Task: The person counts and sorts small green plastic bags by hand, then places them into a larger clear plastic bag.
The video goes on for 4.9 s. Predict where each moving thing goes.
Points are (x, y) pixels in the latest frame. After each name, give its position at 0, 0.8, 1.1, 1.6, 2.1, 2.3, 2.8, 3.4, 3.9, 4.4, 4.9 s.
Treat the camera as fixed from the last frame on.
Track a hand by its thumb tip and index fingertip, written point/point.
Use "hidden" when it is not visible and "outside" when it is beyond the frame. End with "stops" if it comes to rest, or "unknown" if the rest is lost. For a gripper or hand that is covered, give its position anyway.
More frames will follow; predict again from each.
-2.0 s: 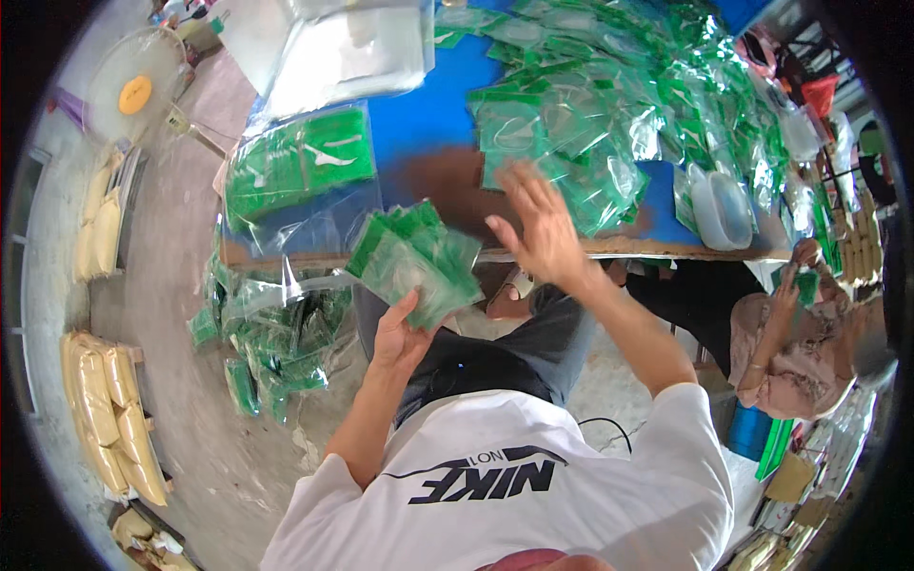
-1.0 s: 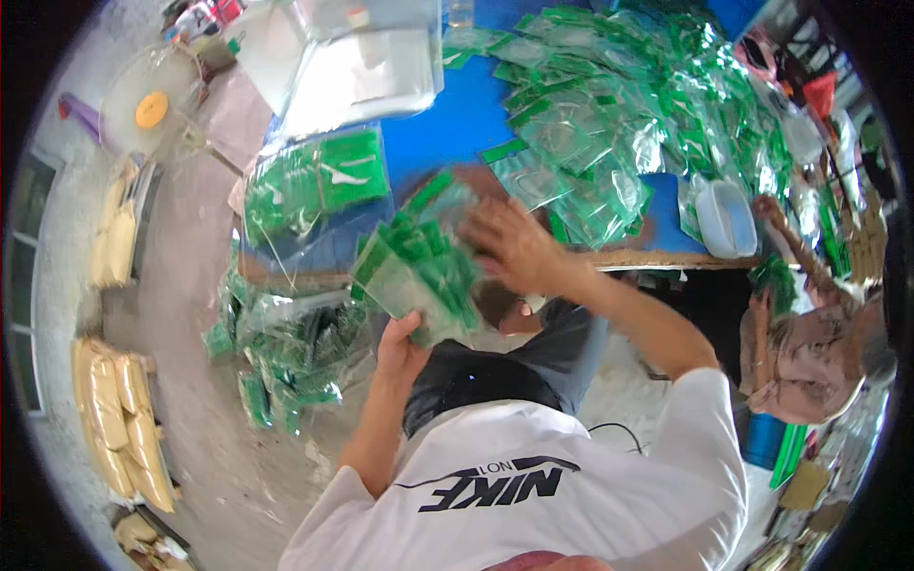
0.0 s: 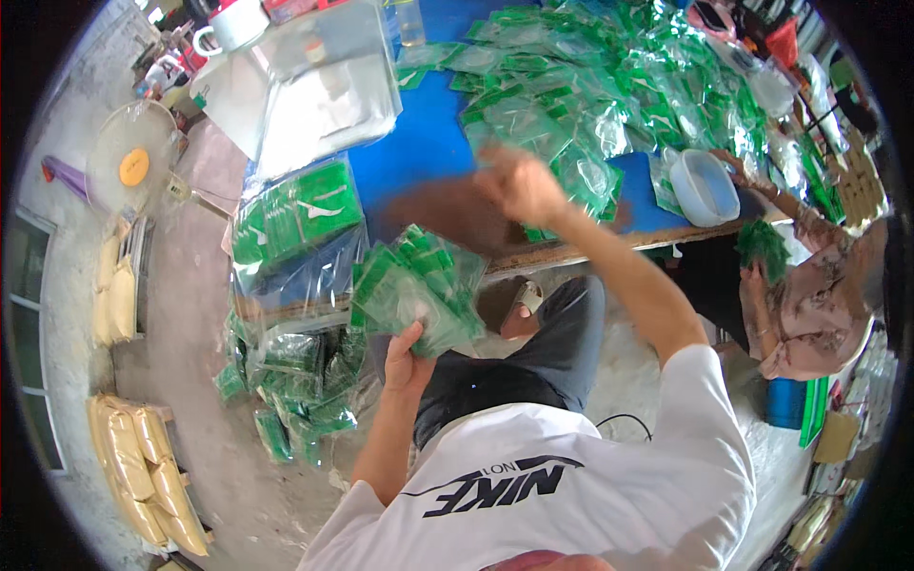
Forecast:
stack of small green plastic bags: (417, 290) (413, 302) (415, 294) (427, 304) (409, 292) (410, 314) (434, 324) (407, 292) (424, 292) (420, 291) (433, 183)
left hand: (417, 327)/(417, 301) (421, 338)/(422, 313) (415, 332)/(420, 305) (431, 330)/(435, 307) (411, 333)/(411, 309) (408, 356)/(405, 326) (432, 370)/(428, 332) (410, 322)/(410, 300) (439, 312)/(431, 295) (440, 328)/(417, 303) (445, 235)/(435, 211)
right hand: (479, 184)/(482, 154) (474, 292)/(455, 272) (474, 208)/(480, 179) (480, 192)/(491, 157) (498, 178)/(511, 143) (473, 284)/(472, 229) (474, 261)/(489, 279) (518, 219)/(509, 195) (530, 235)/(530, 238) (529, 231)/(531, 209) (466, 238)/(488, 146)

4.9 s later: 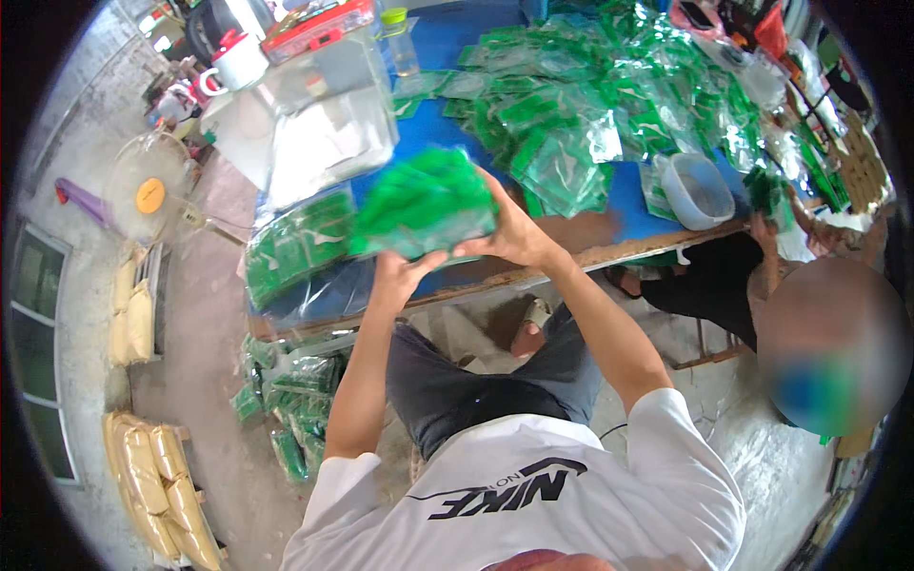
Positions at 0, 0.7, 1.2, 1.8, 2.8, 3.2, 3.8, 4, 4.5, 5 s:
stack of small green plastic bags: (424, 206) (446, 232) (444, 219) (425, 258) (476, 243) (472, 294) (453, 328) (472, 320) (476, 312) (439, 284)
large clear plastic bag with green packets: (304, 254) (304, 254) (304, 254) (304, 254) (304, 254) (304, 254) (304, 254) (304, 254) (305, 263) (320, 267)
left hand: (439, 255)/(429, 233) (455, 254)/(403, 194) (460, 266)/(407, 201) (439, 292)/(432, 244) (482, 293)/(456, 262) (474, 332)/(444, 265) (420, 321)/(389, 289) (408, 314)/(358, 271) (307, 314)/(304, 304) (367, 279)/(366, 273)
right hand: (457, 256)/(473, 167) (457, 268)/(463, 194) (458, 272)/(464, 201) (463, 284)/(464, 232) (477, 272)/(479, 251) (485, 324)/(462, 227) (449, 361)/(445, 303) (481, 307)/(479, 284) (488, 288)/(478, 277) (425, 264)/(425, 260)

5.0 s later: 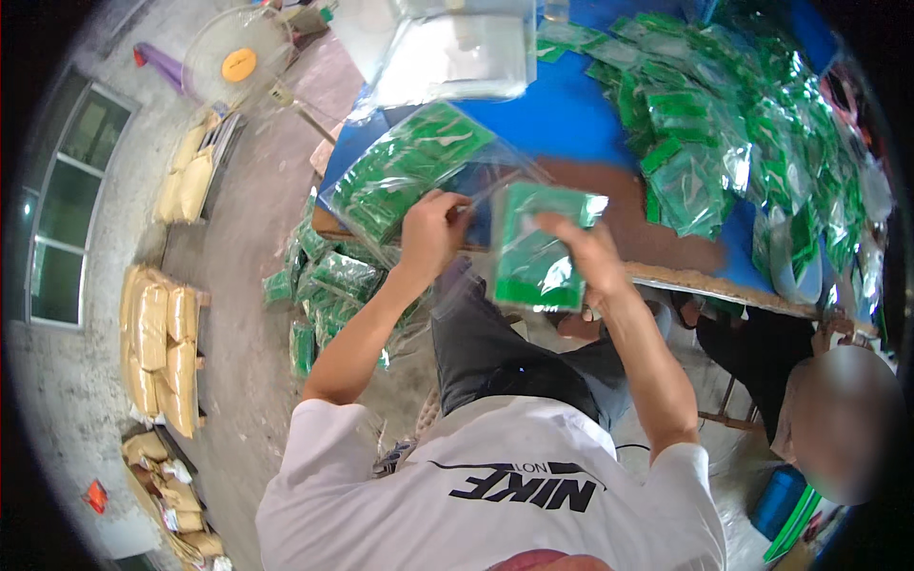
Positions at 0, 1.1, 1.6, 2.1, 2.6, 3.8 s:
stack of small green plastic bags: (546, 246) (450, 199) (458, 189) hidden hidden hidden
large clear plastic bag with green packets: (417, 178) (449, 191) (470, 186) (478, 199) (479, 197) (501, 206)
left hand: (465, 209)/(466, 202) (547, 173)/(536, 167) (410, 185)/(427, 153) (427, 195)/(409, 157) (449, 166)/(447, 147) (479, 202)/(480, 146)
right hand: (543, 221)/(537, 214) (559, 170)/(510, 169) (482, 151)/(453, 158) (515, 176)/(511, 202) (518, 149)/(530, 183) (526, 299)/(517, 283)

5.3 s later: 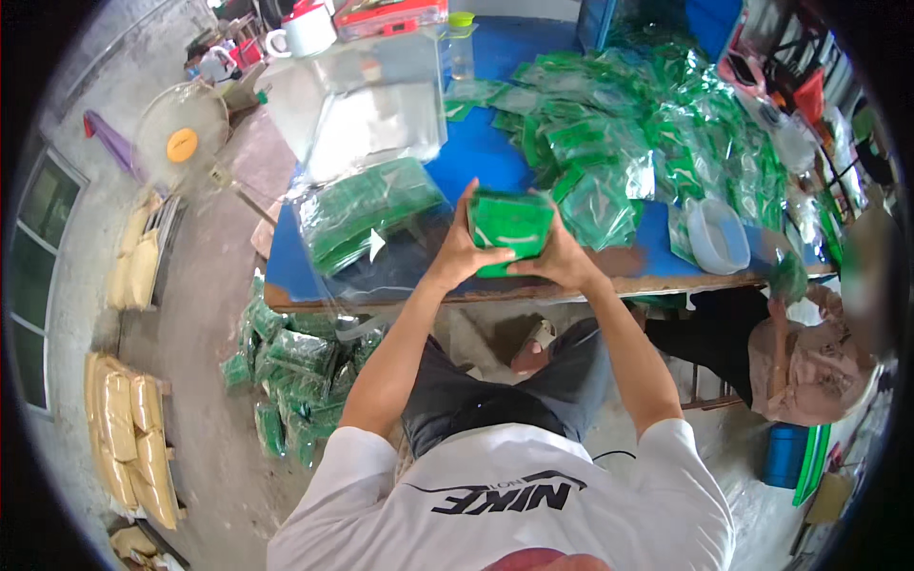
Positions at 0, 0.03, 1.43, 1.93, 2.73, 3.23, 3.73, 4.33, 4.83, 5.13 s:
large clear plastic bag with green packets: (374, 221) (374, 221) (374, 221) (374, 221) (403, 218) (406, 220) (404, 225) (413, 235) (427, 233) (439, 233)
stack of small green plastic bags: (510, 231) (519, 239) (496, 250) (544, 235) (437, 294) (477, 224) (474, 241) (430, 227) hidden hidden
left hand: (519, 257)/(488, 189) (523, 260)/(490, 190) (434, 239)/(449, 232) (414, 281)/(404, 235) (381, 234)/(380, 225) (422, 228)/(418, 223) (433, 233)/(430, 230) (390, 186)/(373, 169) (363, 197)/(388, 196) (378, 187)/(397, 183)
right hand: (513, 267)/(535, 199) (516, 270)/(538, 202) (488, 296)/(548, 228) (542, 276)/(594, 207) (451, 278)/(438, 266) (470, 227)/(503, 217) (481, 242)/(477, 234) (439, 209)/(432, 211) (444, 209)/(469, 202) (458, 227)/(491, 201)

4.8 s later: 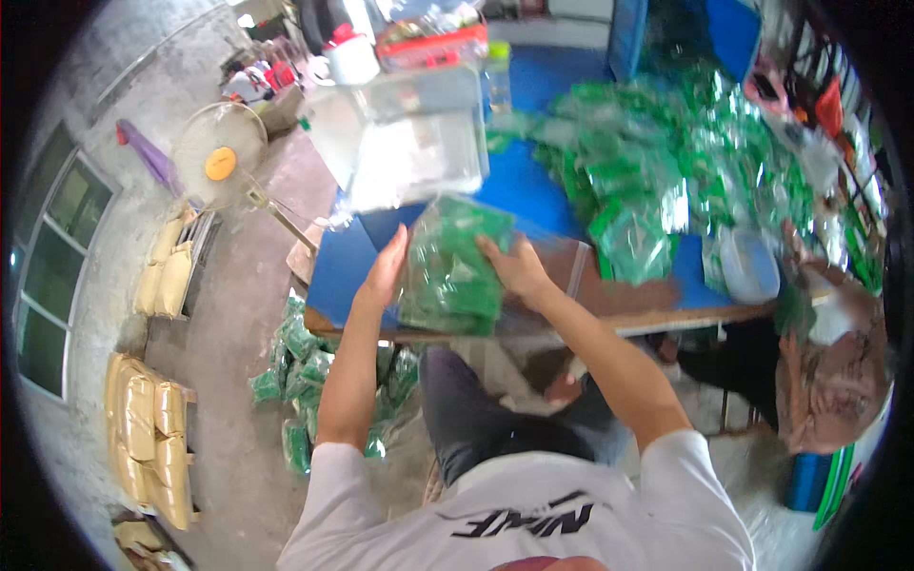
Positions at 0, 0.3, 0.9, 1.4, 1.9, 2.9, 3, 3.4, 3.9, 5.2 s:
large clear plastic bag with green packets: (460, 266) (472, 266) (489, 278) (489, 270) (484, 272) (482, 278) (496, 274) (490, 280) (489, 276) (473, 253)
thin adhesive backing strip: hidden hidden hidden hidden (517, 372) (626, 383) hidden hidden hidden hidden
left hand: (396, 230)/(421, 228) (411, 220)/(430, 215) (508, 280)/(513, 245) (458, 378)/(424, 348) (432, 395)/(427, 388) (449, 268)/(430, 237) (458, 265)/(440, 234) (392, 310)/(392, 296) (423, 350)/(424, 344) (364, 224)/(375, 206)
right hand: (477, 241)/(501, 233) (491, 260)/(523, 232) (501, 346)/(504, 324) (464, 357)/(459, 347) (451, 377)/(440, 362) (669, 416)/(671, 415) (699, 441)/(709, 440) (615, 331)/(612, 317) (590, 304)/(588, 294) (572, 184)/(570, 188)

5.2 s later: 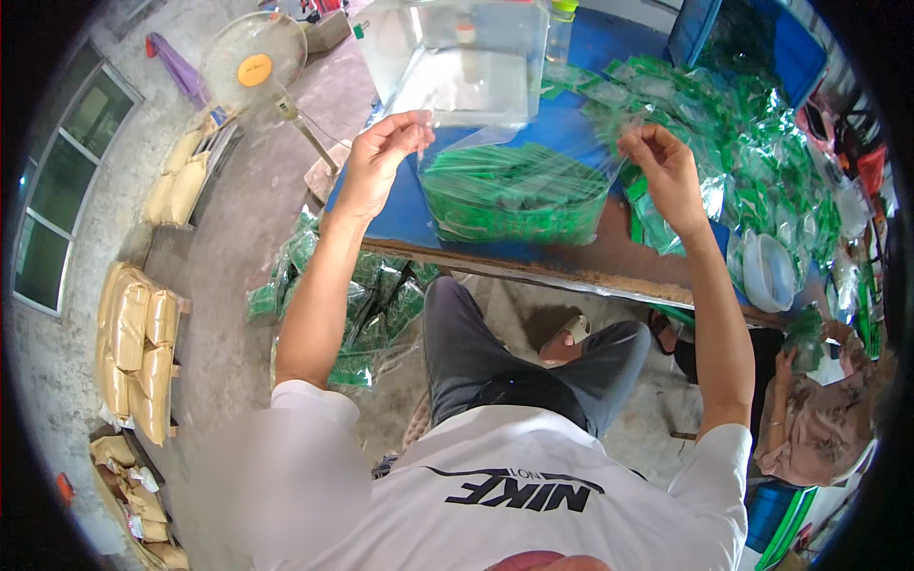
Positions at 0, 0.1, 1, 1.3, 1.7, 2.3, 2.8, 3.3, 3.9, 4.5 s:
large clear plastic bag with green packets: (514, 186) (515, 185) (517, 186) (513, 186) (514, 176) (522, 172) (517, 192) (509, 233) (504, 232) (499, 255)
left hand: (412, 131)/(426, 117) (416, 129)/(429, 116) (394, 116)/(391, 106) (398, 126)/(398, 112) (376, 107)/(390, 104) (398, 106)/(408, 115) (396, 157)/(406, 170) (407, 203)/(412, 227) (419, 213)/(418, 231) (456, 233)/(407, 217)
right hand: (630, 140)/(626, 144) (630, 141)/(626, 145) (641, 140)/(635, 141) (634, 152)/(629, 153) (646, 131)/(640, 133) (647, 135)/(641, 141) (617, 168)/(613, 188) (602, 231)/(593, 259) (588, 242)/(593, 247) (572, 223)/(600, 205)

